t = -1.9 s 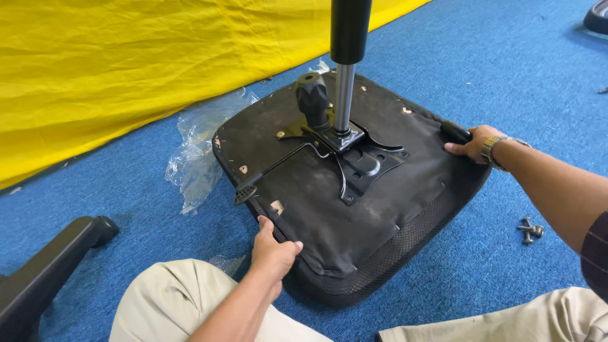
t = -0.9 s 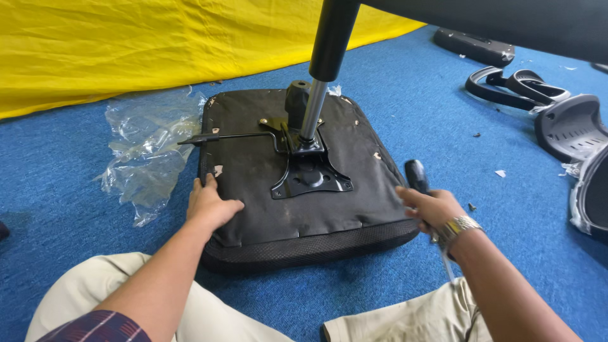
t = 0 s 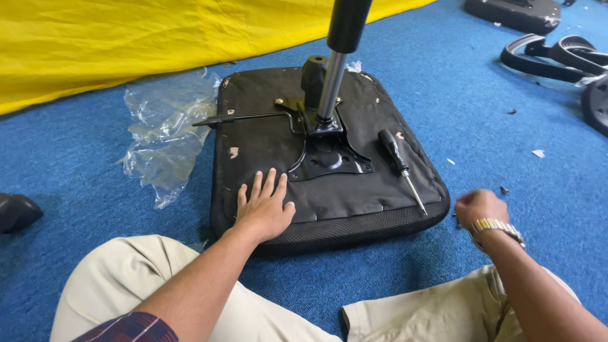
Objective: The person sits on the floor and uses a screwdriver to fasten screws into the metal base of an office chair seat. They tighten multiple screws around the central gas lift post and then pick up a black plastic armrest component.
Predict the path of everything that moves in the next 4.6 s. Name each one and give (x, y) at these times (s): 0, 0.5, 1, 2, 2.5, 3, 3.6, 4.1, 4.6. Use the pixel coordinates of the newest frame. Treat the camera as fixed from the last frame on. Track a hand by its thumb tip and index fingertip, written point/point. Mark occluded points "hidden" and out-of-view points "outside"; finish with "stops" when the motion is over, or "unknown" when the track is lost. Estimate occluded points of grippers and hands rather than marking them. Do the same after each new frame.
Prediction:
small metal screw: hidden hidden hidden hidden (311, 171) (297, 173) stops
left hand: (291, 206)/(283, 175) (294, 209)/(296, 181) (289, 210)/(292, 180) (289, 212)/(297, 180) (290, 193)/(288, 175) (295, 179)/(296, 173) (299, 176)/(295, 171) stops
right hand: (455, 202)/(459, 203) (446, 229)/(470, 226) (445, 217)/(452, 220) (404, 184)/(402, 179) (312, 174)/(315, 167) (303, 178)/(303, 171) (298, 174)/(305, 169) stops

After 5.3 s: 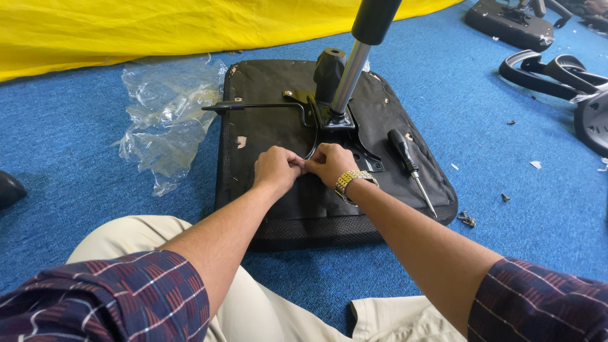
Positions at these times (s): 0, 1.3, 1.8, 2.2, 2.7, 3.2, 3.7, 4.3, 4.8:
black-handled screwdriver: (409, 164) (329, 99) (326, 101) (325, 104) (324, 102) (314, 104) (303, 107) (307, 102) (307, 110)
right hand: (303, 164)/(316, 163) (323, 106)/(327, 94) (318, 110)/(325, 98) (320, 113)/(326, 101) (317, 109)/(324, 99) (306, 117)/(323, 104) (289, 96)/(306, 69) (300, 67)/(307, 63) (303, 78)/(333, 71)

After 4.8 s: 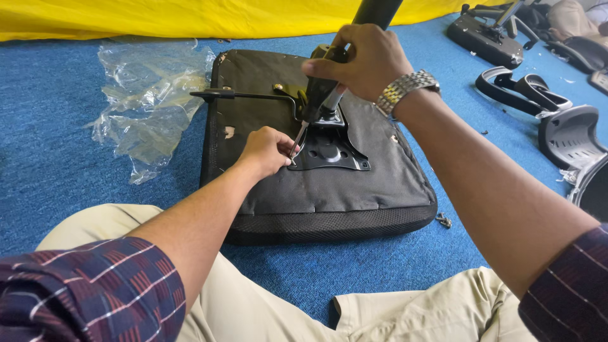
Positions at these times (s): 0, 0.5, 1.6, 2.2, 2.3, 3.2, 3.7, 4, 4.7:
black-handled screwdriver: (314, 101) (313, 101) (308, 105) (313, 104) (315, 104) (300, 105) (294, 105) stops
left hand: (288, 161)/(296, 150) (293, 159)/(298, 146) (296, 158)/(296, 157) (301, 162)/(294, 157) (301, 162)/(293, 157) (299, 163)/(299, 155) (298, 161)/(287, 156) (297, 163)/(293, 159) (293, 164)/(294, 157)
right hand: (312, 68)/(341, 64) (300, 69)/(321, 63) (303, 86)/(306, 68) (304, 78)/(317, 64) (312, 84)/(318, 69) (277, 86)/(305, 71) (281, 95)/(290, 76) (273, 94)/(279, 57) (269, 92)/(287, 78)

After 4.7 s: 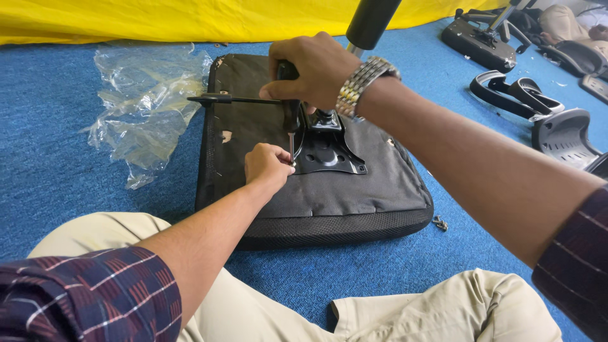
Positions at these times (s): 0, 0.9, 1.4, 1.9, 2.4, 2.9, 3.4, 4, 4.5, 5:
black-handled screwdriver: (291, 111) (295, 103) (293, 110) (297, 106) (293, 104) (302, 102) (308, 109) (313, 113) stops
left hand: (292, 168)/(292, 161) (302, 134)/(297, 135) (304, 132)/(303, 132) (303, 139)/(303, 140) (304, 137)/(306, 137) (305, 140)/(309, 139) (310, 142)/(311, 143) (311, 151)/(307, 146) (312, 137)/(302, 142) (311, 143)/(305, 145)
right hand: (267, 96)/(285, 82) (267, 72)/(272, 65) (274, 61)/(276, 62) (265, 28)/(284, 65) (247, 34)/(276, 64) (281, 53)/(281, 55) (297, 91)/(306, 76) (309, 101)/(326, 85) (308, 102)/(325, 84) (310, 99)/(341, 86)

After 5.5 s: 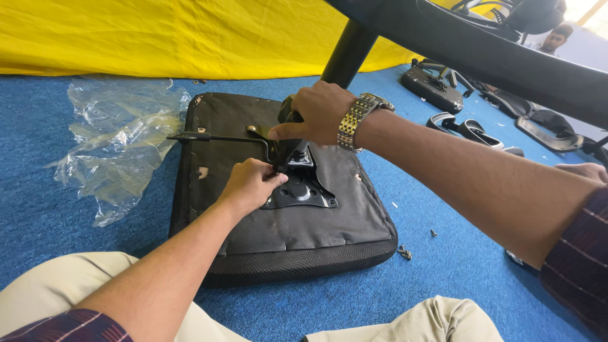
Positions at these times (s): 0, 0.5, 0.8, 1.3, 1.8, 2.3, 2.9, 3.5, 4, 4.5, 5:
right hand: (279, 139)/(316, 132) (272, 136)/(309, 122) (294, 136)/(289, 118) (280, 132)/(309, 132) (279, 130)/(319, 136) (276, 126)/(312, 131) (272, 125)/(308, 120) (279, 127)/(310, 123) (275, 129)/(311, 127) (283, 133)/(313, 122) (282, 132)/(312, 122)

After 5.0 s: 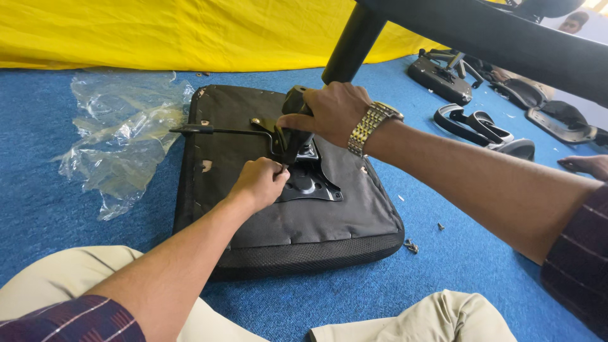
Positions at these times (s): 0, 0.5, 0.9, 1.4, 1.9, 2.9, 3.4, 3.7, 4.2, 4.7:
left hand: (285, 172)/(280, 184) (285, 175)/(289, 180) (288, 174)/(284, 181) (295, 176)/(284, 179) (297, 170)/(286, 177) (295, 169)/(286, 176) (299, 170)/(287, 173) (297, 167)/(290, 172) (293, 169)/(284, 173) (293, 166)/(283, 174)
right hand: (288, 125)/(319, 115) (280, 142)/(291, 113) (291, 124)/(302, 113) (310, 142)/(294, 120) (290, 126)/(310, 122) (294, 126)/(324, 125) (288, 123)/(323, 119) (286, 129)/(293, 107) (295, 124)/(299, 109) (288, 125)/(301, 110)

